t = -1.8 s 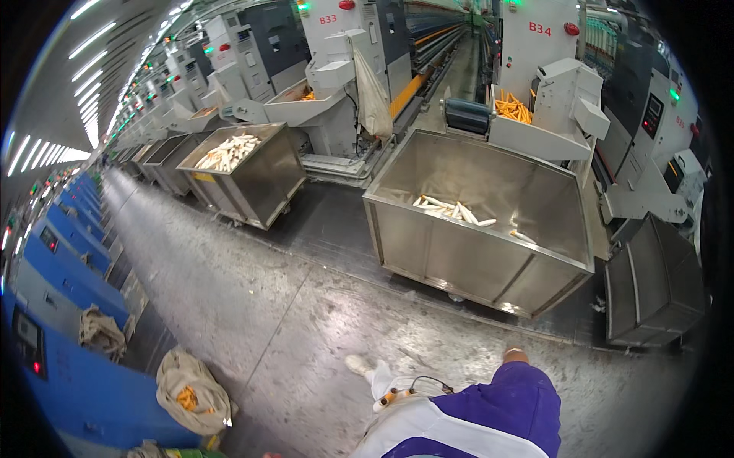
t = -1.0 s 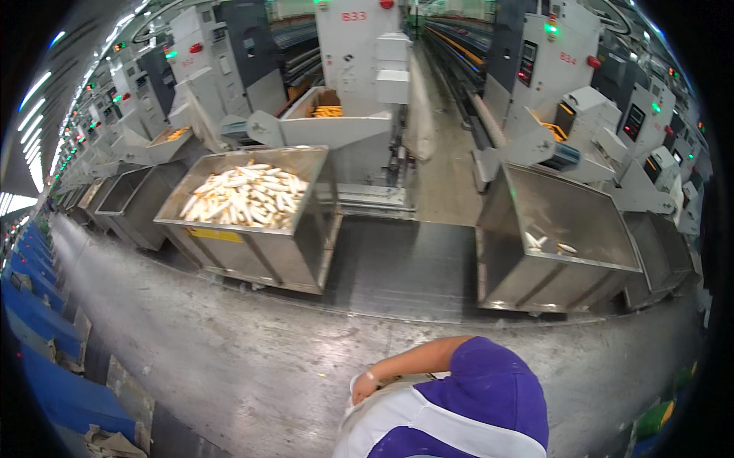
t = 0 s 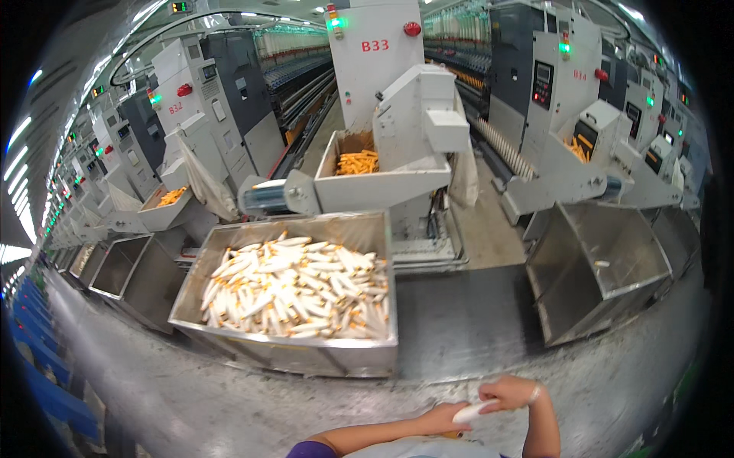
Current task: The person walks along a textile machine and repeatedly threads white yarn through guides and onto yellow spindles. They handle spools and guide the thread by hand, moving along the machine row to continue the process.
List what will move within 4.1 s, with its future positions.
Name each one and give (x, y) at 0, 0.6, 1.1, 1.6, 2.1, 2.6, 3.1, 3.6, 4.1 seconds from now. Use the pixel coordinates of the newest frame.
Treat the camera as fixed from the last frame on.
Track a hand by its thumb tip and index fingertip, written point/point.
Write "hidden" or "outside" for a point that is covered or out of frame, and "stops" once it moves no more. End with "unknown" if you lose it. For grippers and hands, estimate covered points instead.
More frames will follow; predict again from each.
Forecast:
small white yarn cop on a yellow tube: (473, 411) (533, 301) (556, 193) (511, 134) (519, 136) (461, 90) (466, 85) (463, 81) (462, 75)
left hand: (466, 430)/(469, 411) (525, 303)/(514, 305) (530, 157)/(531, 164) (488, 150)/(489, 153) (454, 154)/(452, 157) (457, 97)/(458, 98) (467, 84)/(466, 86) (466, 81)/(467, 82) (467, 76)/(465, 77)
right hand: (481, 416)/(486, 402) (543, 309)/(542, 304) (555, 196)/(557, 199) (512, 139)/(509, 141) (516, 133)/(516, 134) (462, 94)/(461, 98) (468, 87)/(467, 91) (462, 97)/(463, 99) (489, 61)/(490, 61)

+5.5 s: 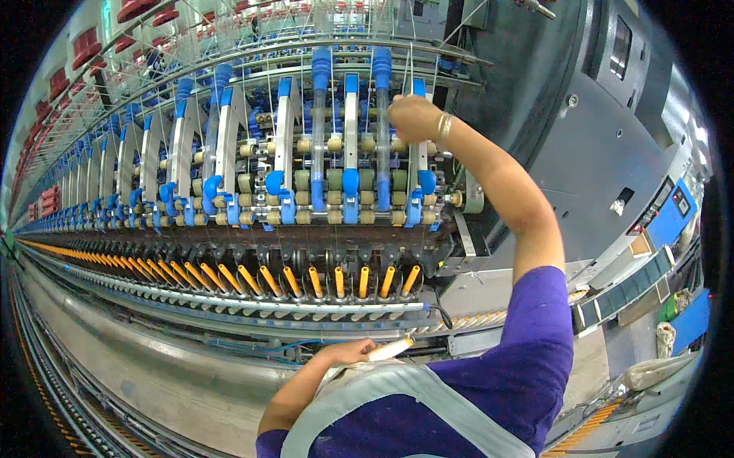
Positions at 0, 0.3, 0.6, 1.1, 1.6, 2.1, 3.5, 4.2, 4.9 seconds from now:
large white roving bobbin on a red tube: hidden outside outside hidden hidden hidden (439, 163) (505, 170) outside
white roving strand: hidden hidden hidden hidden hidden hidden hidden (441, 161) (436, 34)
left hand: (367, 362)/(375, 348) (382, 362)/(389, 353) (371, 355)/(381, 344) (362, 346)/(367, 328) (338, 338)/(338, 327) (340, 318)/(343, 308) (418, 89)/(419, 39) (431, 140)/(425, 146) (424, 58)/(436, 38)
right hand: (401, 132)/(402, 128) (402, 170)/(405, 166) (403, 170)/(404, 164) (390, 139)/(385, 138) (375, 174)/(379, 167) (406, 172)/(407, 168) (418, 275)/(436, 247) (505, 278)/(511, 255) (429, 43)/(429, 38)

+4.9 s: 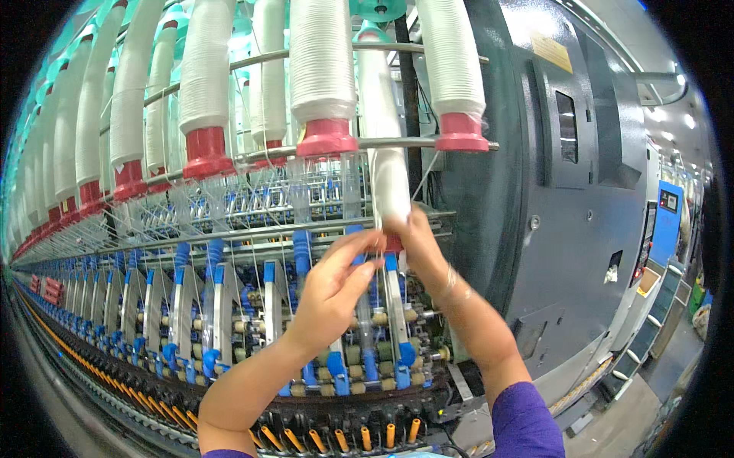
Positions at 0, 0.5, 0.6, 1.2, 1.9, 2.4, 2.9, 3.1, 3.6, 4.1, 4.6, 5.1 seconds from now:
large white roving bobbin on a red tube: (384, 140) (389, 61) (390, 66) (398, 140) (398, 140) (398, 140) (398, 140) (398, 140) (398, 140) hidden hidden hidden
white roving strand: (378, 235) (379, 187) (378, 185) (367, 32) hidden hidden (376, 215) (385, 171) (367, 232) (344, 274) (354, 273) hidden
left hand: (369, 265)/(380, 238) (379, 185)/(379, 156) (374, 174)/(381, 155) (350, 49)/(358, 31) (351, 139)/(350, 126) (352, 133)/(356, 133) (371, 244)/(366, 239) (381, 231)/(373, 232) (360, 223)/(363, 221) (334, 242)/(339, 249) (359, 275)/(355, 285) (326, 249)/(332, 248)
right hand: (385, 223)/(387, 214) (376, 110)/(378, 112) (390, 120)/(384, 123) (510, 353)/(503, 327) (460, 350)/(451, 336) (405, 134)/(385, 134) (381, 172)/(368, 174) (374, 180)/(374, 182) (354, 212)/(366, 203) (362, 297)/(366, 292) (374, 236)/(368, 235) (359, 276)/(352, 271)

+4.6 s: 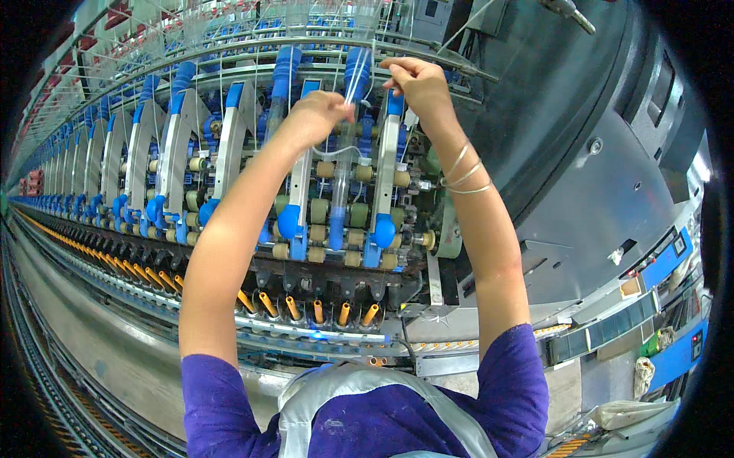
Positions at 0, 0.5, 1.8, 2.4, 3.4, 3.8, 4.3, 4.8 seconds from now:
white roving strand: (347, 105) hidden (341, 141) (341, 168) (368, 104) hidden hidden hidden
left hand: (355, 110)/(347, 122) (316, 69)/(326, 69) (331, 139)/(328, 135) (175, 148)/(186, 141) (310, 388)/(312, 386) (322, 403)/(324, 407) (359, 400)/(366, 386) (256, 399)/(258, 392)
right hand: (386, 65)/(378, 63) (353, 110)/(345, 102) (372, 117)/(369, 118) (366, 130)/(366, 131) outside outside (417, 82)/(413, 59) (289, 401)/(280, 387)

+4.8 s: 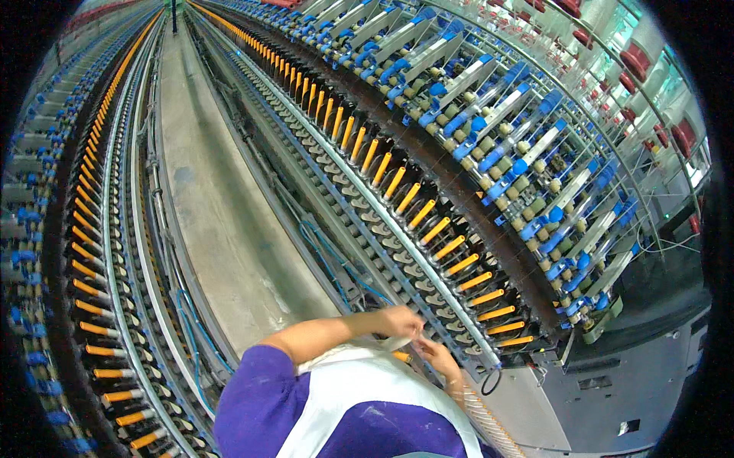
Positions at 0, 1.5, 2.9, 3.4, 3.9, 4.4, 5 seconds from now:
small white yarn cop on a yellow tube: hidden (254, 119) (254, 92) stops
yellow spindle tube: hidden hidden hidden (328, 140) (328, 140) (280, 91) (297, 124)
left hand: (413, 337)/(416, 334) (231, 171)/(230, 174) (266, 135)/(262, 139) (256, 117)/(256, 124) (261, 123)/(262, 128) (273, 71)/(282, 69) (284, 108)/(293, 110)
right hand: (419, 356)/(418, 341) (269, 135)/(265, 139) (310, 157)/(312, 162) (298, 153)/(300, 151) (312, 129)/(313, 133) (283, 93)/(290, 89) (286, 119)/(291, 122)

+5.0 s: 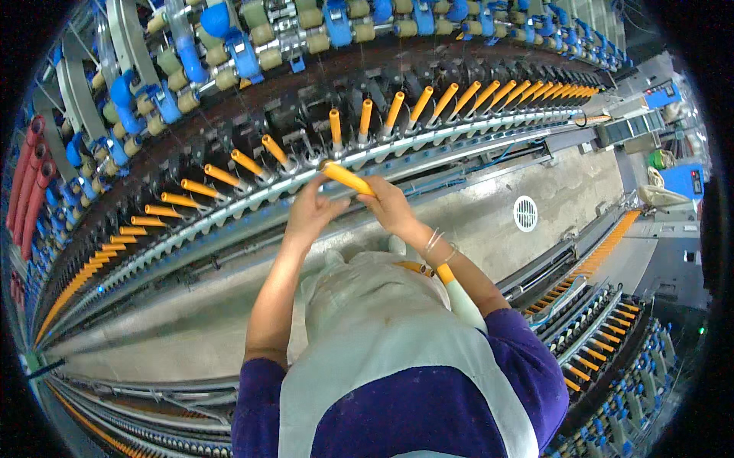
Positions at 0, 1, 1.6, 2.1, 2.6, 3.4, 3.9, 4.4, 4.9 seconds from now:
yellow spindle tube: (350, 180) (303, 124) (310, 143) stops
left hand: (343, 199)/(335, 183) (261, 79)/(291, 79) (296, 226)/(302, 223) (305, 216)/(309, 215) (323, 187)/(330, 196) (296, 138)/(307, 136) (322, 153)/(327, 150) (336, 176)/(313, 162) (307, 166)/(320, 166)
right hand: (359, 198)/(364, 189) (296, 116)/(305, 110) (336, 186)/(327, 169) (335, 179)/(342, 179) (361, 196)/(366, 188) (352, 170)/(349, 166) (371, 171)/(367, 169) (356, 183)/(349, 176) (321, 182)/(318, 188)

